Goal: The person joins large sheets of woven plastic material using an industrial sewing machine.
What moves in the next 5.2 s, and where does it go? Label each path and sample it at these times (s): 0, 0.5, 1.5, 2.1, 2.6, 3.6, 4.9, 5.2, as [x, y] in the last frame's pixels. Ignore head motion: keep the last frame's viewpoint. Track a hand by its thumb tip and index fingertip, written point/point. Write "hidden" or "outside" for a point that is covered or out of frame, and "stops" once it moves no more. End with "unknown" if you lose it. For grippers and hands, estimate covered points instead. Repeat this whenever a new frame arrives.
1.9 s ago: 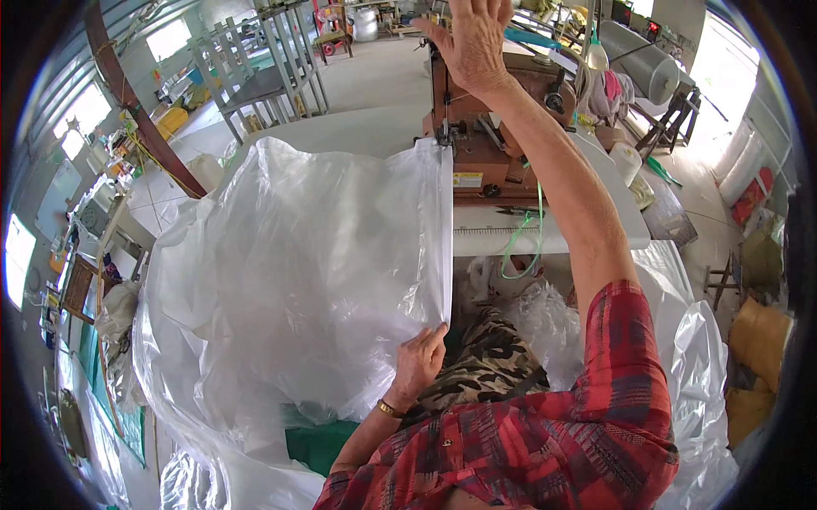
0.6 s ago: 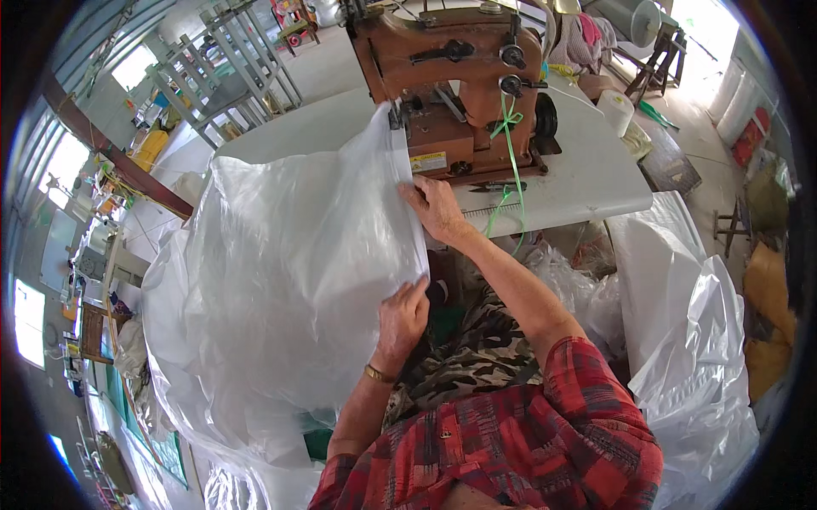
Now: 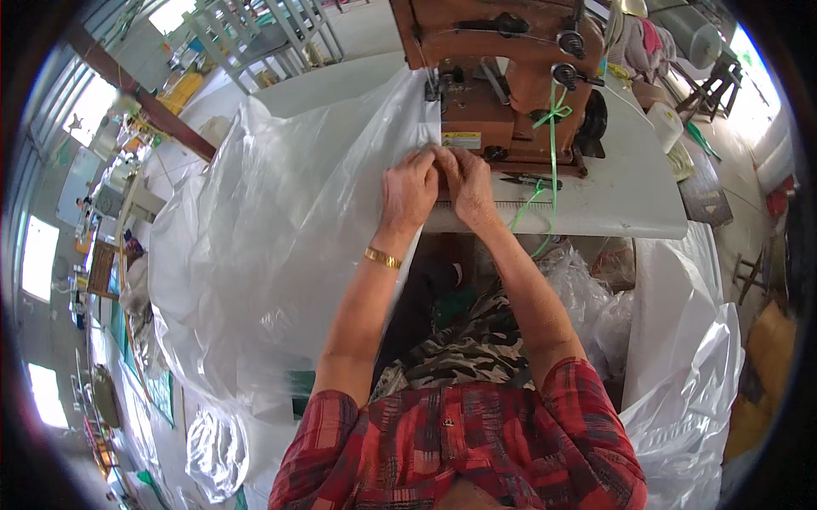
large translucent white plastic sheet: [287, 236] [278, 254] [281, 289] [280, 293] [285, 293] [292, 257] [281, 252] [276, 249]
left hand: [431, 168]/[434, 151] [339, 194]/[330, 177] [365, 254]/[354, 231] [413, 327]/[409, 325] [405, 330]/[403, 318] [428, 306]/[435, 292] [345, 184]/[342, 179] [344, 183]/[344, 179]
right hand: [437, 151]/[439, 160] [430, 172]/[426, 188] [424, 353]/[419, 348] [408, 379]/[420, 376] [405, 384]/[417, 380] [426, 146]/[435, 157] [423, 167]/[414, 186] [407, 330]/[389, 316]

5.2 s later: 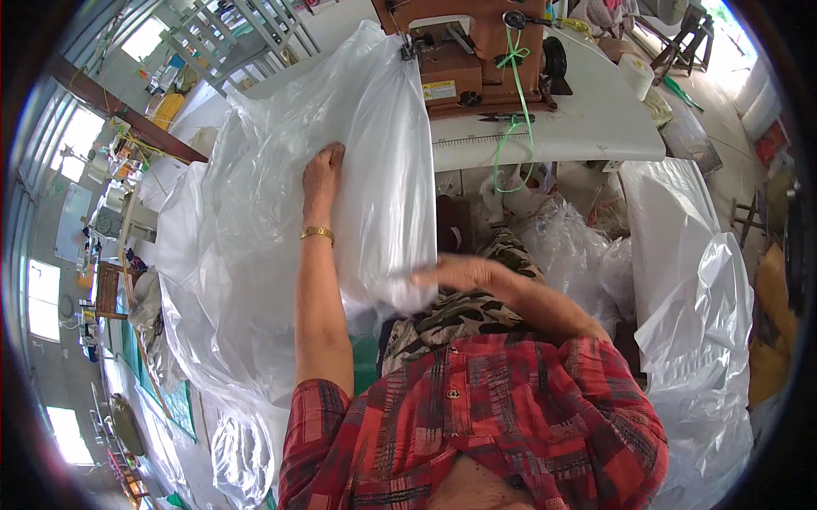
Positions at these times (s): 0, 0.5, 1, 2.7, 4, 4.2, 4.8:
large translucent white plastic sheet: [281, 210] [287, 223] [287, 233] [295, 186] [282, 176] [277, 180] [254, 199]
left hand: [338, 147]/[338, 146] [418, 241]/[402, 220] [422, 264]/[421, 259] [425, 196]/[426, 183] [409, 96]/[408, 77] [402, 99]/[403, 80] [388, 73]/[391, 73]
right hand: [412, 266]/[394, 262] [439, 284]/[431, 273] [431, 304]/[437, 295] [412, 105]/[422, 118] [506, 127]/[510, 117] [505, 133]/[506, 120] [499, 134]/[502, 119]

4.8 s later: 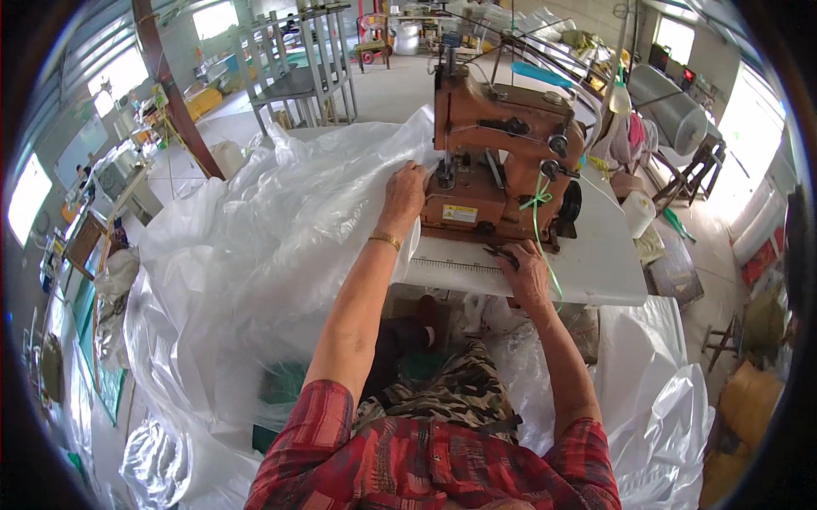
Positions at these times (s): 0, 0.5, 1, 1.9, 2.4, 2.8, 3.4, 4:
large translucent white plastic sheet: [262, 249] [256, 258] [257, 260] [257, 261] [254, 296] [248, 330] [216, 332] [198, 394]
black thread snips: [503, 255] [501, 253] [447, 198] [489, 257] [509, 257] stops
left hand: [420, 177]/[423, 177] [393, 188]/[392, 186] [390, 192]/[391, 190] [397, 193]/[396, 190] [365, 350]/[355, 329] [255, 427]/[223, 441] [207, 406]/[209, 400] [367, 449]/[373, 456]
right hand: [501, 262]/[507, 249] [503, 261]/[510, 251] [453, 209]/[463, 195] [496, 265]/[497, 245] [399, 257]/[388, 224] [393, 242]/[393, 216] [400, 241]/[403, 216] [224, 421]/[210, 412]

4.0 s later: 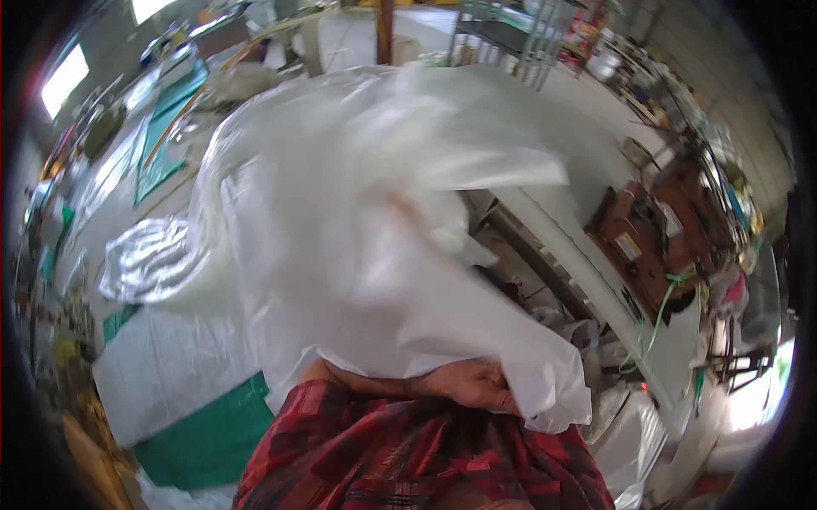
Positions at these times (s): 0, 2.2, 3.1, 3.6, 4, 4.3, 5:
large translucent white plastic sheet: [351, 229] [320, 210] [418, 284] [416, 261] [422, 258] [412, 254] [451, 244]
left hand: [504, 383]/[498, 392] outside [469, 255]/[467, 235] [438, 182]/[435, 175] [437, 184]/[433, 176] [403, 166]/[399, 157] [515, 318]/[531, 305]
right hand: [358, 275]/[329, 254] [443, 280]/[449, 278] [493, 266]/[498, 256] [544, 285]/[571, 266] [510, 283]/[545, 263] [517, 288]/[526, 275] [540, 330]/[534, 317]

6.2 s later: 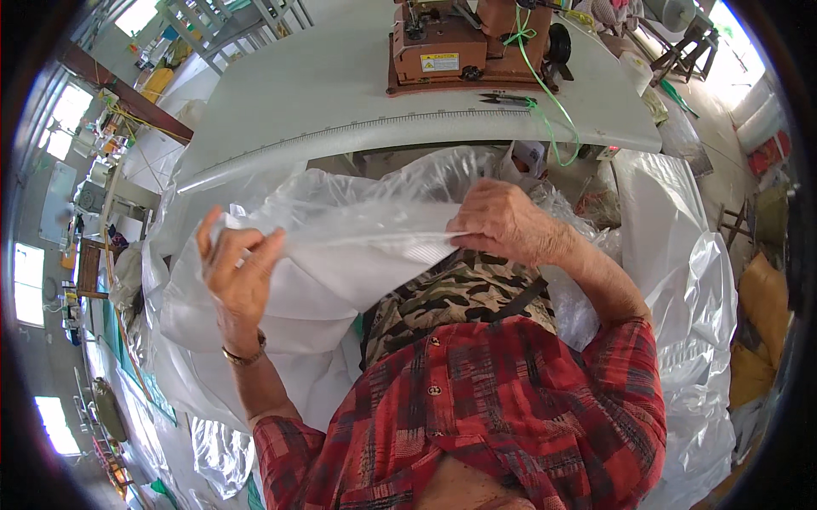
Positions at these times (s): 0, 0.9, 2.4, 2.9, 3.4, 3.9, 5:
large translucent white plastic sheet: [313, 280] [333, 293] [369, 246] [352, 240] [333, 241] [320, 256] [242, 301]
white woven plastic sheet: [683, 268] [683, 268] [706, 293] [691, 304] [661, 280] [660, 294] [480, 136]
left hand: [276, 241]/[276, 231] [338, 275]/[341, 265] [428, 200]/[419, 196] [433, 207]/[421, 205] [446, 216]/[431, 210] [439, 211]/[422, 206] [263, 193]/[262, 192]
right hand: [457, 247]/[454, 230] [404, 302]/[405, 280] [656, 302]/[668, 286] [577, 350]/[575, 348] [668, 244]/[678, 238] [728, 313]/[726, 314] [448, 171]/[454, 129]

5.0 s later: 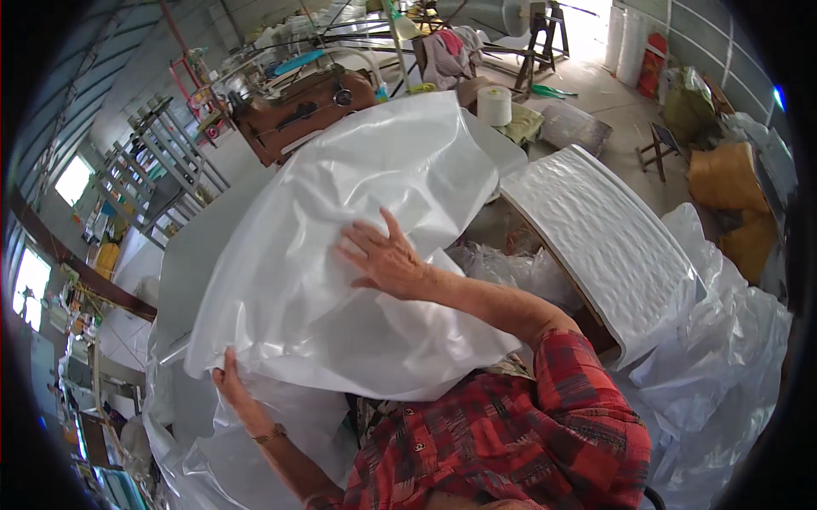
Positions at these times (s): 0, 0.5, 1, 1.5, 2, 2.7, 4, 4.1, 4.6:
large translucent white plastic sheet: [243, 440] [244, 465] [195, 448] [251, 405] [259, 422] [251, 427] [243, 457] [242, 458] [235, 476]
white woven plastic sheet: [357, 249] [310, 291] [305, 309] [329, 261] [335, 258] [281, 304] [306, 343] [304, 344] [294, 355]
left hand: [228, 349]/[229, 349] [165, 384]/[166, 405] unknown
right hand: [354, 284]/[342, 251] [313, 298]/[293, 266] [263, 330]/[248, 305] [363, 280]/[353, 273] [375, 175]/[384, 163] [338, 262]/[329, 262] [368, 266]/[360, 262] [368, 264]/[361, 260] [369, 278]/[360, 279]

